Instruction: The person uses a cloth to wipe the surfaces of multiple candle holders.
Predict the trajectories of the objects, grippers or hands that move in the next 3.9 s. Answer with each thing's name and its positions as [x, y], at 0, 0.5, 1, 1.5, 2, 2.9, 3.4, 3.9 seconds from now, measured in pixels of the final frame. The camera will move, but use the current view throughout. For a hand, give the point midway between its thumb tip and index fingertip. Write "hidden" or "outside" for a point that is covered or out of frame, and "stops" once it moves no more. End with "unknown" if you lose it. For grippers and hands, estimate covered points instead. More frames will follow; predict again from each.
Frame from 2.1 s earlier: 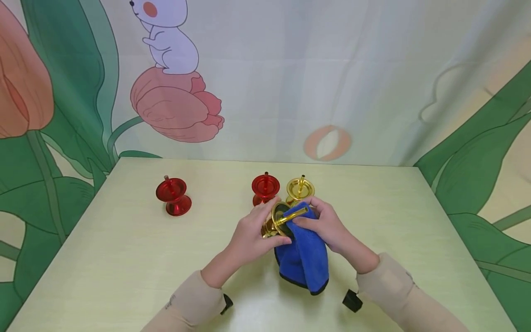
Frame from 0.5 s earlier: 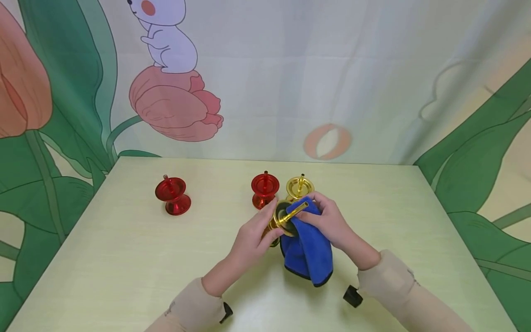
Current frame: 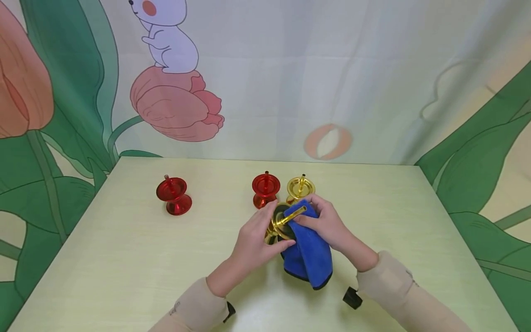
gold candle holder: [277, 226] [276, 234] [270, 220] [263, 209] [271, 214] [278, 224] [281, 217] [281, 219]
blue cloth: [307, 246] [309, 245] [300, 230] [288, 239] [291, 242] [295, 250] [300, 244] [302, 245]
left hand: [284, 218] [284, 224] [270, 207] [258, 198] [267, 204] [273, 204] [270, 199] [276, 205]

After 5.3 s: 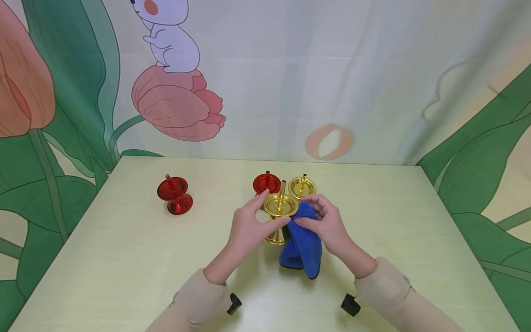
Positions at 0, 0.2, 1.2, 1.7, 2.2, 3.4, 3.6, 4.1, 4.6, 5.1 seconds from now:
gold candle holder: [280, 214] [281, 218] [258, 211] [234, 189] [229, 187] stops
red candle holder: [174, 195] [174, 195] [174, 195] [174, 195] [174, 195] [174, 195] [174, 195] [175, 195] [176, 198] [189, 201]
blue cloth: [303, 242] [305, 244] [305, 244] [310, 242] [310, 242] [314, 242] stops
left hand: [278, 200] [280, 201] [256, 198] [236, 181] [231, 179] [203, 179] [188, 178] [179, 186] [181, 189] [194, 192]
right hand: [295, 206] [296, 207] [303, 210] [307, 211] [309, 212] [312, 210] [314, 210] [314, 210] [314, 211] [313, 207]

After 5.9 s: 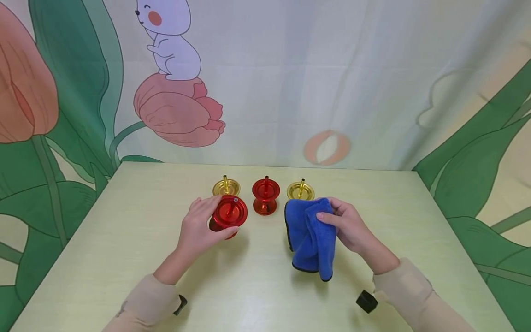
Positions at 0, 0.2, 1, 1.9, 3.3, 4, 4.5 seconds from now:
red candle holder: [229, 215] [236, 219] [260, 231] [267, 225] [266, 221] [266, 224] [267, 226]
blue cloth: [311, 236] [308, 235] [296, 230] [293, 239] [298, 226] [299, 239] [309, 248]
left hand: [233, 208] [240, 212] [267, 221] [275, 217] [274, 217] [275, 220] [279, 223]
right hand: [312, 207] [310, 206] [291, 203] [291, 207] [283, 204] [276, 216] [279, 215]

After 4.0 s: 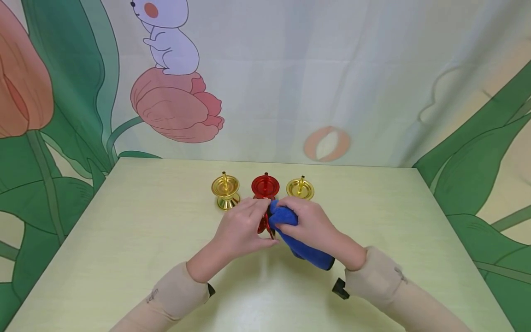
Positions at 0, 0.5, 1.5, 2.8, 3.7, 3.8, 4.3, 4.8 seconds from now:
red candle holder: [265, 221] [266, 224] [270, 227] [270, 230] [272, 231] [272, 230] [267, 225] [267, 222]
blue cloth: [299, 237] [309, 246] [310, 250] [309, 252] [307, 249] [308, 248] [308, 239] [304, 242]
left hand: [274, 217] [278, 221] [279, 226] [281, 227] [281, 226] [281, 226] [274, 221] [274, 216]
right hand: [275, 214] [278, 212] [282, 216] [281, 218] [282, 218] [283, 217] [292, 204] [290, 207]

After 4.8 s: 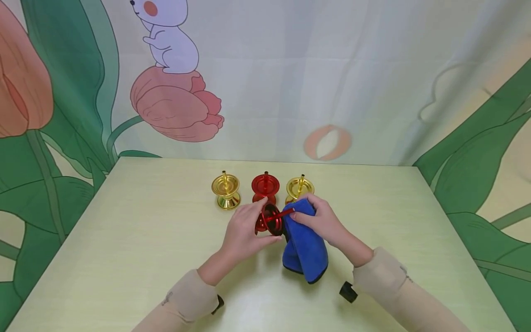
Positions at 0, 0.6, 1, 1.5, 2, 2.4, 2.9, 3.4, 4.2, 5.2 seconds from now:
red candle holder: [267, 220] [271, 221] [273, 223] [273, 229] [273, 232] [272, 228] [273, 223] [275, 234] [278, 223] [277, 221]
blue cloth: [304, 241] [303, 248] [302, 251] [305, 251] [306, 252] [303, 249] [302, 249] [306, 254] [303, 249] [302, 248]
left hand: [274, 215] [279, 217] [280, 219] [280, 225] [281, 221] [277, 212] [282, 218] [283, 221] [287, 218] [284, 217]
right hand: [291, 206] [284, 215] [285, 214] [288, 214] [287, 216] [288, 212] [289, 211] [289, 218] [290, 211] [290, 210]

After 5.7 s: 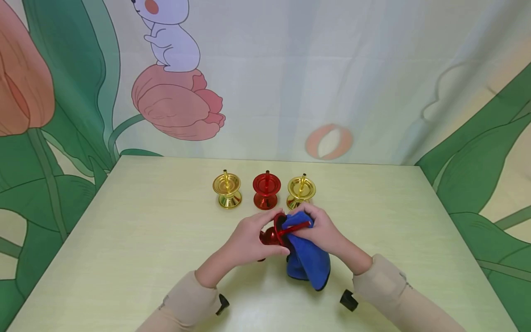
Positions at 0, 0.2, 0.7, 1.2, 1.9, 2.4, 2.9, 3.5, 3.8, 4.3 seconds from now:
red candle holder: [276, 234] [275, 239] [267, 219] [267, 213] [271, 218] [278, 219] [278, 218] [281, 220] [279, 217] [279, 227]
blue cloth: [308, 252] [307, 249] [298, 239] [289, 242] [292, 247] [297, 245] [298, 245] [302, 246] [301, 243] [303, 250]
left hand: [284, 225] [283, 227] [268, 205] [263, 198] [269, 200] [270, 199] [275, 204] [273, 201] [274, 203] [277, 205]
right hand: [288, 218] [286, 217] [292, 206] [287, 207] [289, 207] [294, 205] stops

